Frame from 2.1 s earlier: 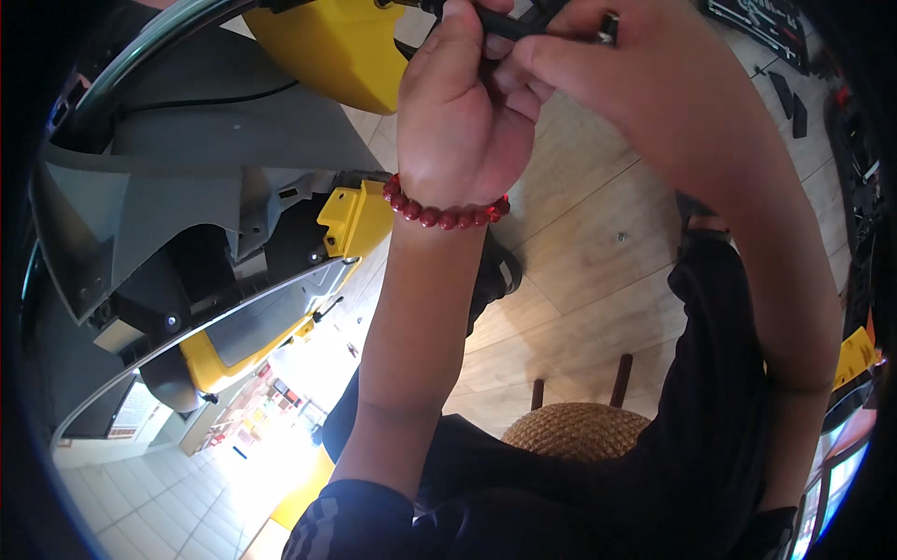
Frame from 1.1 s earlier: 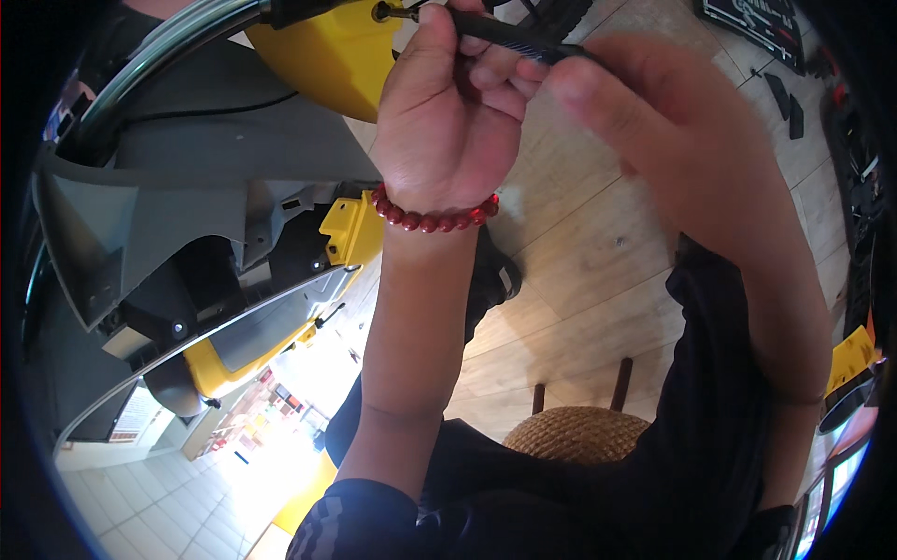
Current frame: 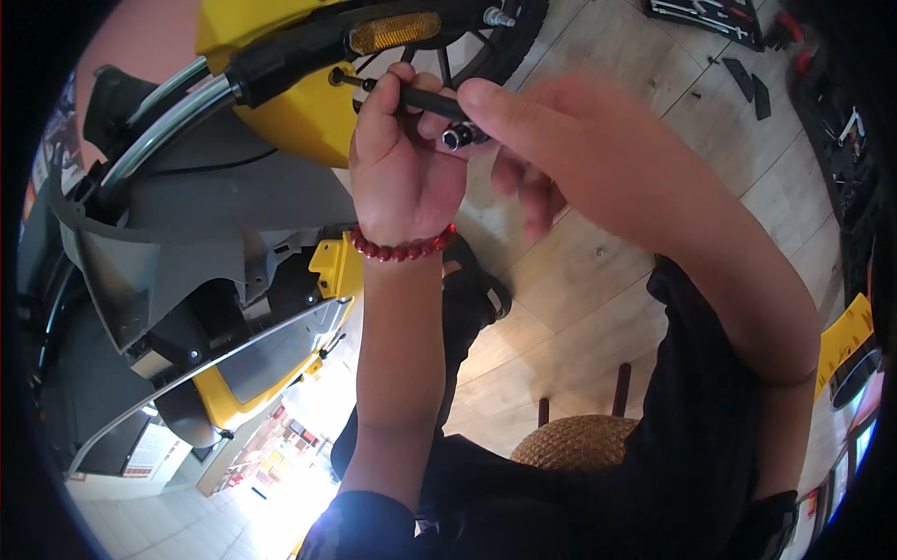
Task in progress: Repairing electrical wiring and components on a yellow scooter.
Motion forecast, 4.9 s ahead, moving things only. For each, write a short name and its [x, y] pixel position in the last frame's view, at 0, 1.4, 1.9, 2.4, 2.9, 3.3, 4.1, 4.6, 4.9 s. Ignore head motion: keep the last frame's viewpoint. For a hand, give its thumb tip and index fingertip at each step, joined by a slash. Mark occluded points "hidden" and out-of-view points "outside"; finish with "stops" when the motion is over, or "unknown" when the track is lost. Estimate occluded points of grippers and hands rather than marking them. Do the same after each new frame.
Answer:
left hand: [370, 82]/[399, 69] [380, 84]/[413, 70] [383, 80]/[411, 69] [370, 88]/[404, 73] [382, 84]/[409, 75] [378, 82]/[407, 70] [374, 77]/[408, 67] [318, 82]/[355, 74] [322, 71]/[342, 71]
right hand: [470, 126]/[499, 172] [459, 151]/[491, 126] [458, 116]/[512, 127] [465, 157]/[503, 137] [469, 167]/[502, 126] [471, 145]/[511, 133] [479, 146]/[511, 124] [465, 146]/[480, 102] [475, 160]/[459, 113]

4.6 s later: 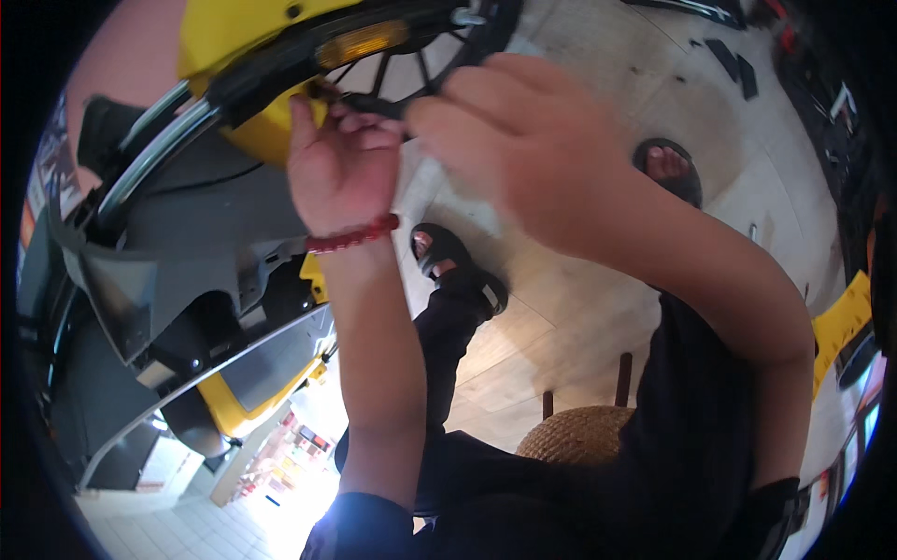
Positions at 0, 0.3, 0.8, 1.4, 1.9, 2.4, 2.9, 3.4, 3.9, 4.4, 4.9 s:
black-handled socket screwdriver: [378, 106] [378, 108] [403, 121] [408, 108] [410, 105] [409, 101] [412, 100] [423, 119] [731, 112] [751, 127] [690, 128]
small black screw: hidden hidden hidden hidden hidden hidden hidden hidden [611, 103] [634, 76] [577, 89]
left hand: [289, 100]/[324, 89] [293, 88]/[312, 86] [298, 90]/[312, 89] [288, 93]/[300, 91] [279, 100]/[292, 95] [277, 100]/[277, 98] [278, 101]/[285, 92] [328, 116]/[336, 126] [624, 105]/[611, 104] [640, 82]/[621, 81] [557, 153]/[555, 136]
right hand: [427, 154]/[437, 110] [440, 167]/[418, 122] [498, 166]/[465, 144] [536, 168]/[496, 132] [534, 164]/[506, 131] [521, 159]/[519, 129] [521, 158]/[523, 131] [529, 131]/[524, 106] [746, 122]/[745, 124] [768, 142]/[766, 148] [725, 140]/[720, 142]

